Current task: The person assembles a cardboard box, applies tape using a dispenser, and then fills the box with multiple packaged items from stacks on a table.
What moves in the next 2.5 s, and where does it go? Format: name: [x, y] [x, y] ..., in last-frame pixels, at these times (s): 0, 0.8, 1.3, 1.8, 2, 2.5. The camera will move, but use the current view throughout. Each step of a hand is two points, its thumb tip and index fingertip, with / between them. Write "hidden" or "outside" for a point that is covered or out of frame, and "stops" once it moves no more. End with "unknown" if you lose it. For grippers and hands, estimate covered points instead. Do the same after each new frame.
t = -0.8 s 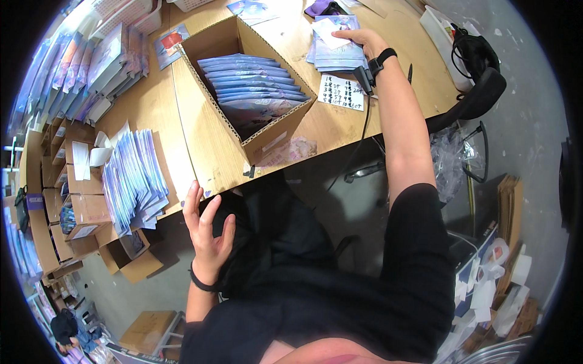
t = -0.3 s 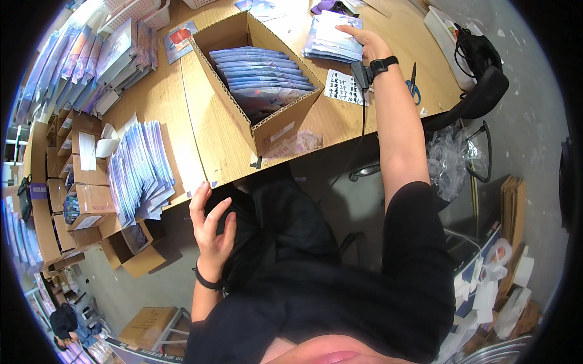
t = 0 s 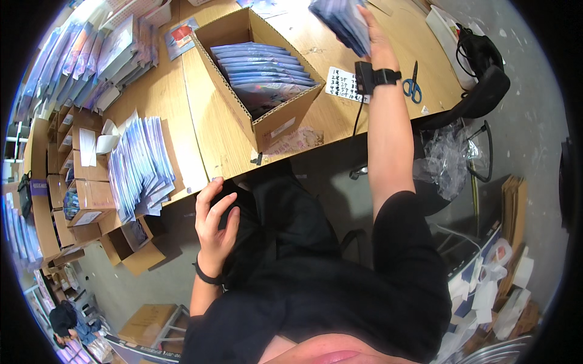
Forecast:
stack of blue and purple packets: [340, 20] [285, 226] [251, 218] [249, 215] stops
left hand: [235, 208]/[233, 195] [259, 237]/[265, 213] [227, 236]/[215, 212] [230, 234]/[219, 210] [228, 234]/[220, 210] [221, 230]/[215, 205]
right hand: [359, 10]/[347, 11] [303, 225]/[296, 196] [280, 212]/[269, 195] [284, 209]/[262, 199] [289, 209]/[269, 197] [292, 214]/[271, 199]

